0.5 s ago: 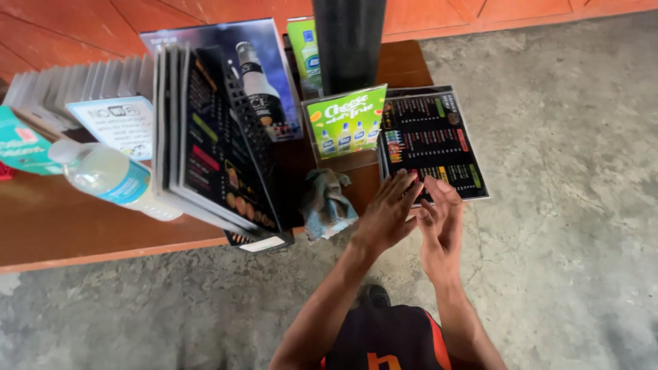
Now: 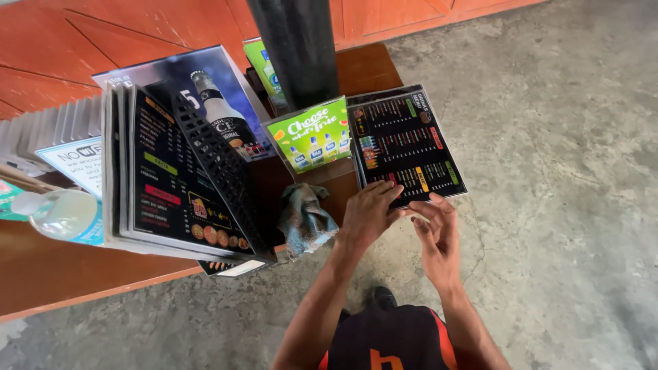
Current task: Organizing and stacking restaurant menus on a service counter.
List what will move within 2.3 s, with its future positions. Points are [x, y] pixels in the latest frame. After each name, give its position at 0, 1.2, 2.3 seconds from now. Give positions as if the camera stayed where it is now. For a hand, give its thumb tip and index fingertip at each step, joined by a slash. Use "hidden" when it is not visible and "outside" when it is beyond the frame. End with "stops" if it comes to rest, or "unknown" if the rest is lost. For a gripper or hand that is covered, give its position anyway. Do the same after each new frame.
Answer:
black laminated menu: [406, 147] [431, 160] [437, 193]
left hand: [406, 215]/[398, 185] [410, 218]/[411, 212] [388, 231]/[425, 192]
right hand: [419, 222]/[431, 196] [436, 204]/[431, 201] [452, 230]/[451, 203]

